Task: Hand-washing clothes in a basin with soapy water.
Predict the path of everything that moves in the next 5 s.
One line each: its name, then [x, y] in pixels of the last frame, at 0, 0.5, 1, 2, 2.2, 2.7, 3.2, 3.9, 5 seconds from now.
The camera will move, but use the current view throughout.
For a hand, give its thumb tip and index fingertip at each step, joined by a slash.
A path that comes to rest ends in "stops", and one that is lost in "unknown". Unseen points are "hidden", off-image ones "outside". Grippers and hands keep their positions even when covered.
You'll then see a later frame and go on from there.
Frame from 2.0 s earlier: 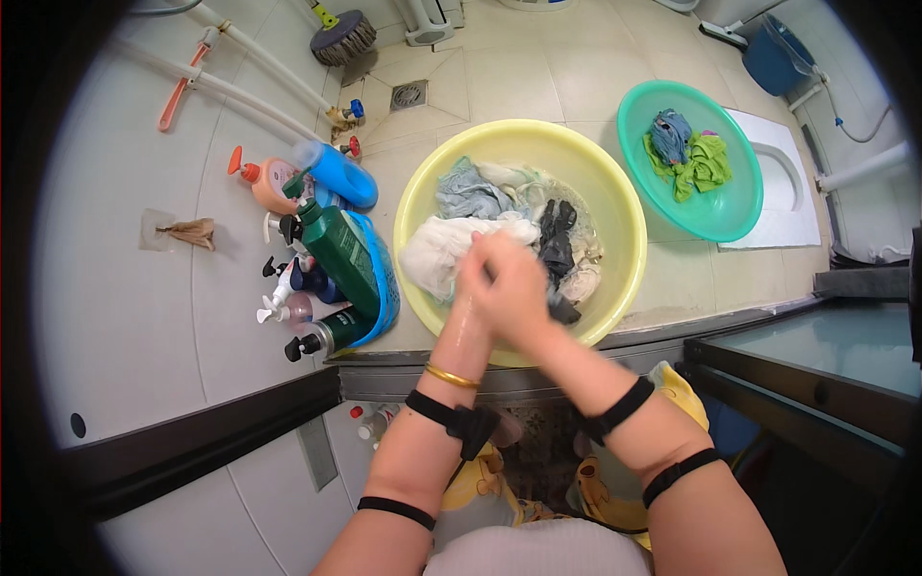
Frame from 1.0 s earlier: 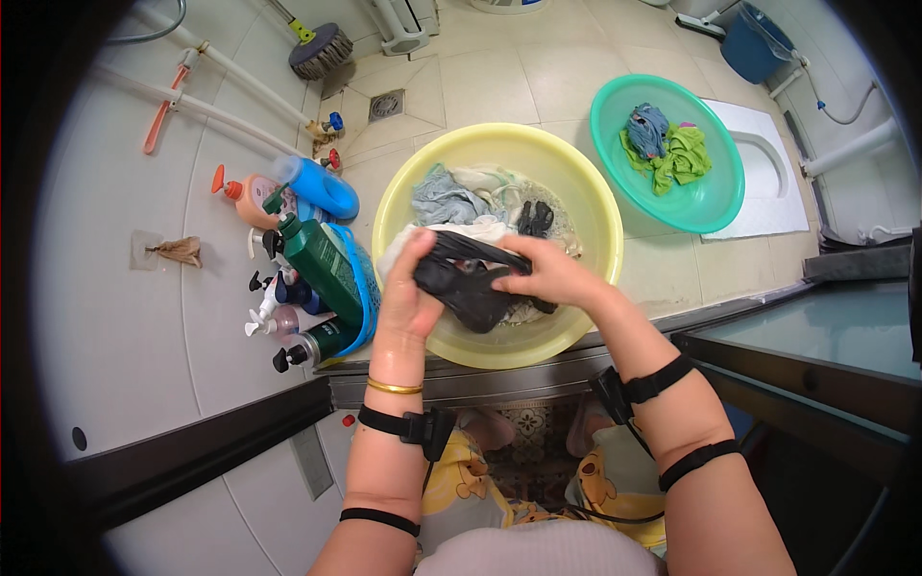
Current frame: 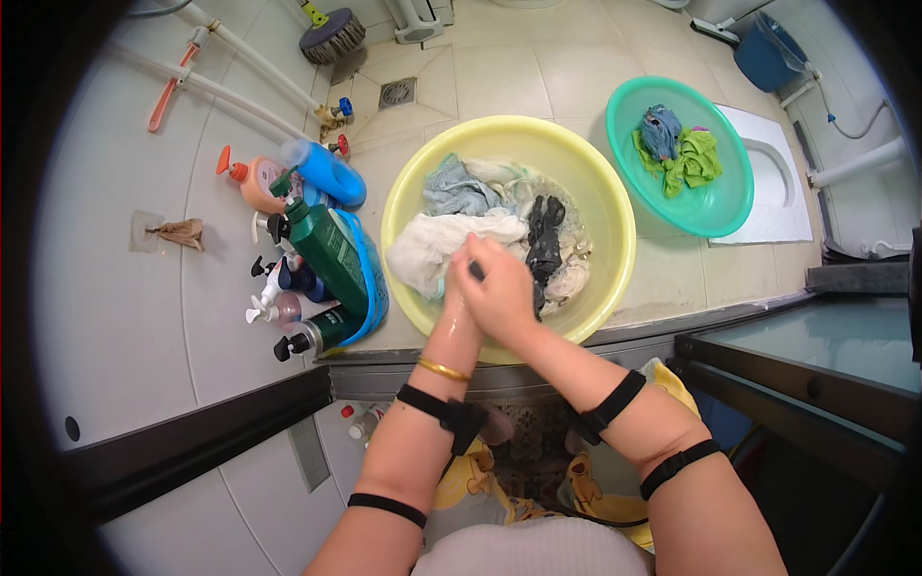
black garment with white print: [521, 264] [488, 259] [547, 258] [522, 258] [525, 258] [449, 238] [506, 218] [487, 226] [474, 236]
left hand: [473, 238]/[492, 236] [426, 217]/[447, 211] [488, 226]/[518, 229] [468, 233]/[498, 241] [466, 227]/[492, 242] [356, 201]/[394, 173] [542, 231]/[574, 270] [517, 213]/[545, 233] [458, 221]/[478, 221]
right hand: [461, 257]/[471, 260] [557, 240]/[544, 221] [503, 233]/[518, 243] [462, 256]/[475, 249] [460, 256]/[478, 262] [524, 291]/[523, 256] [580, 208]/[556, 174] [536, 217]/[546, 223] [510, 224]/[516, 224]

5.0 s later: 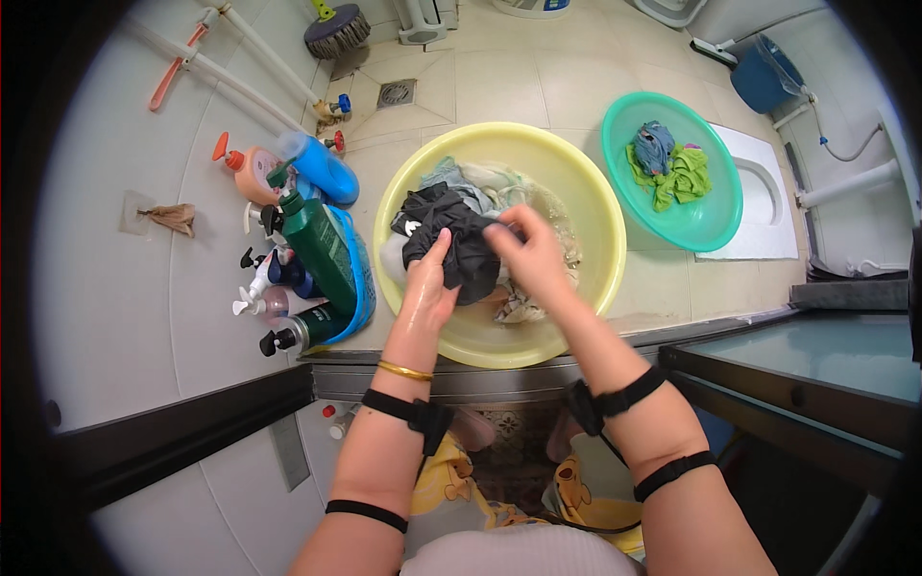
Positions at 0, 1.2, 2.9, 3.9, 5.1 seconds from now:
left hand: [439, 226]/[459, 227] [424, 217]/[456, 208] [453, 223]/[459, 220] [483, 233]/[501, 240] [374, 220]/[405, 212]
right hand: [491, 231]/[497, 232] [501, 269]/[501, 259] [535, 217]/[529, 205] [493, 219]/[500, 237] [480, 279]/[496, 247]

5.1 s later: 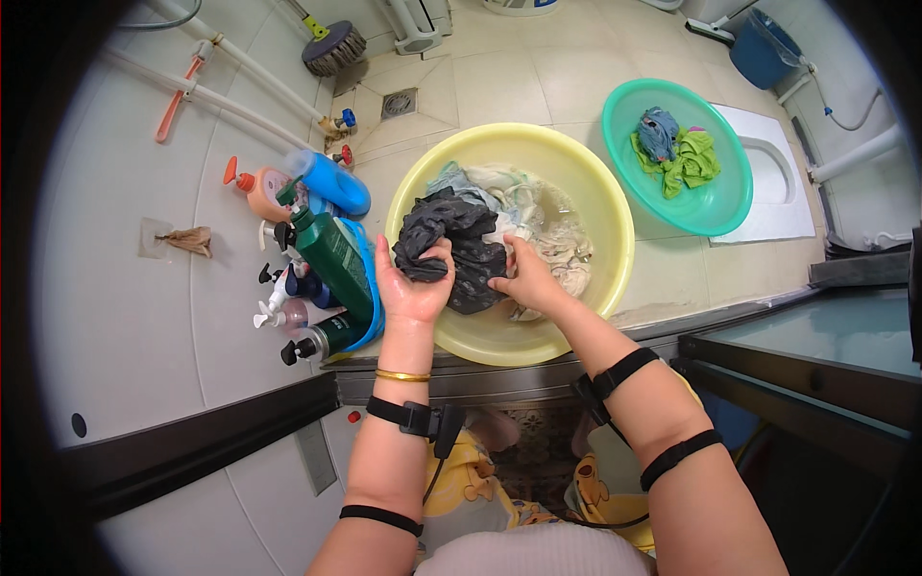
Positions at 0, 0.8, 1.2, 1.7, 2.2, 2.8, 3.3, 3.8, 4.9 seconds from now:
black garment with white print: [454, 245] [478, 233] [486, 237] [443, 157] [469, 211] [456, 268] [493, 234] [500, 229] [493, 244]
left hand: [385, 229]/[413, 220] [504, 260]/[488, 219] [431, 233]/[434, 203] [338, 125]/[337, 94] outside [455, 224]/[499, 224] [519, 223]/[543, 214] [494, 213]/[543, 225] [547, 242]/[542, 248]
right hand: [494, 280]/[508, 248] [509, 241]/[495, 230] [546, 246]/[550, 210] [563, 97]/[537, 62] [471, 91]/[403, 6] [485, 357]/[474, 330] [519, 207]/[533, 202] [559, 169]/[552, 171] [545, 211]/[548, 245]

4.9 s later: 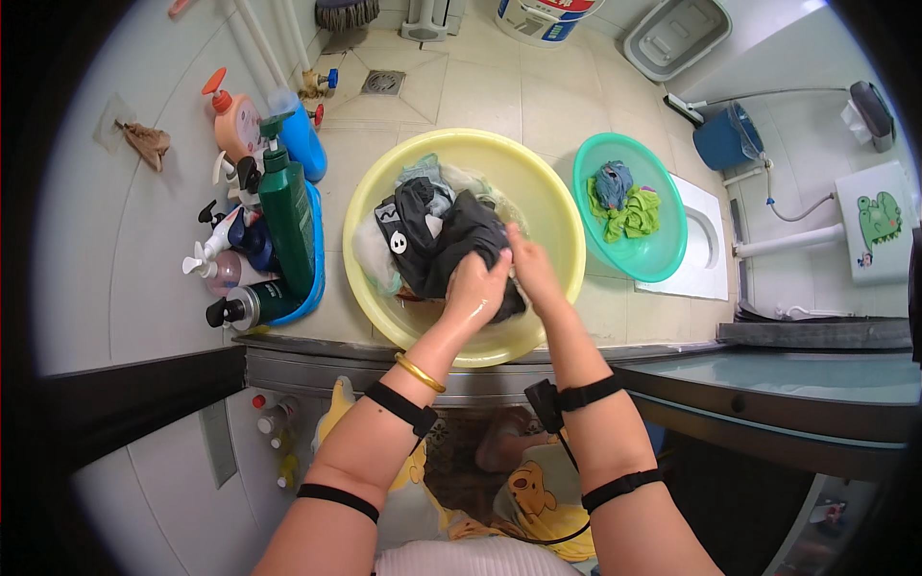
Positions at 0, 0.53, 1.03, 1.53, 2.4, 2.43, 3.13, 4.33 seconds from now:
black garment with white print: [449, 245] [437, 245] [453, 237] [443, 247] [475, 261] [467, 253] [438, 282] [535, 249]
left hand: [506, 255]/[496, 260] [455, 209]/[483, 221] [483, 231]/[500, 249] [468, 219]/[497, 226] [471, 224]/[488, 243] [468, 225]/[483, 244] [433, 203]/[454, 215] [463, 249]/[457, 239]
right hand: [509, 226]/[498, 258] [469, 316]/[485, 279] [498, 240]/[504, 263] [487, 256]/[490, 232] [495, 241]/[494, 261] [485, 248]/[486, 263] [469, 336]/[462, 308] [594, 180]/[592, 152]

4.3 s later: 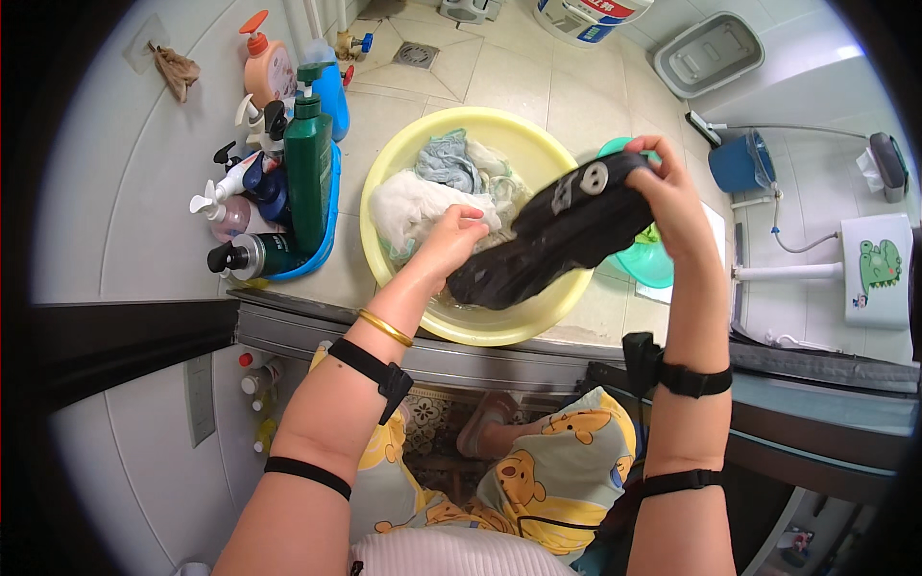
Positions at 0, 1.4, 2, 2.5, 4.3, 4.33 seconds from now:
black garment with white print: [559, 233] [524, 240] [525, 226] [522, 250] [521, 224] [525, 224]
left hand: [483, 225]/[476, 215] [479, 282]/[467, 266] [487, 283]/[475, 268] [483, 286]/[469, 270] [486, 295]/[471, 280] [488, 293]/[473, 278]
right hand: [625, 176]/[626, 149] [503, 247]/[500, 227] [542, 202]/[538, 172] [511, 239]/[521, 215] [511, 193]/[509, 204] [520, 200]/[519, 206]

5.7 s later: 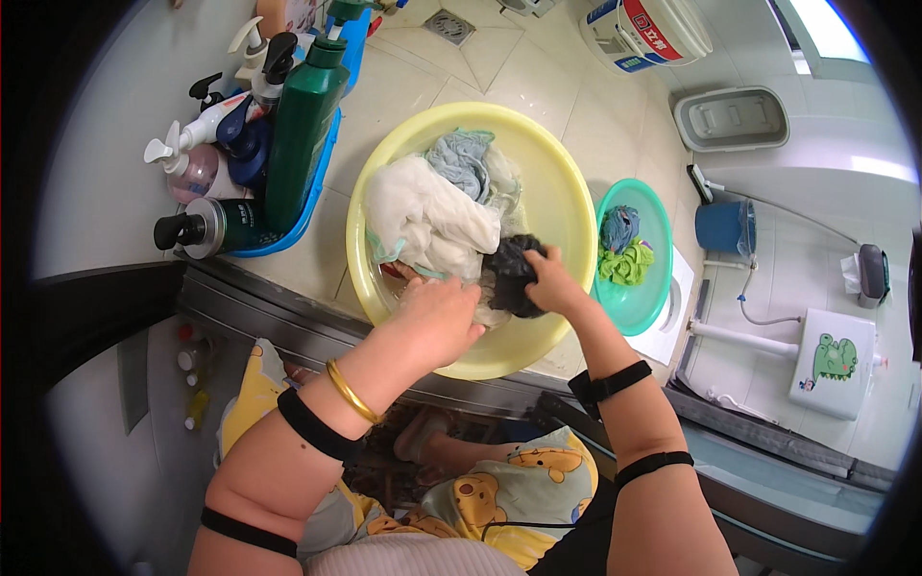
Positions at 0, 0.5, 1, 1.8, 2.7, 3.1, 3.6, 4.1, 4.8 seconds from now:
black garment with white print: [514, 274] [510, 283] [538, 234] [485, 257] [455, 278] [475, 281] [477, 272] [463, 275] [451, 268]
left hand: [475, 327]/[461, 305] [479, 327]/[465, 303] [474, 302]/[458, 275] [450, 234]/[453, 233] [448, 243]/[429, 237] [476, 215]/[461, 222] [455, 200]/[445, 210] [481, 230]/[470, 222] [445, 208]/[421, 200]
right hand: [524, 287]/[525, 240] [500, 256]/[510, 242] [573, 212]/[563, 201] [455, 323]/[453, 285] [490, 306]/[496, 280] [489, 329]/[500, 311] [527, 289]/[536, 284] [475, 292]/[488, 259] [475, 309]/[475, 283]

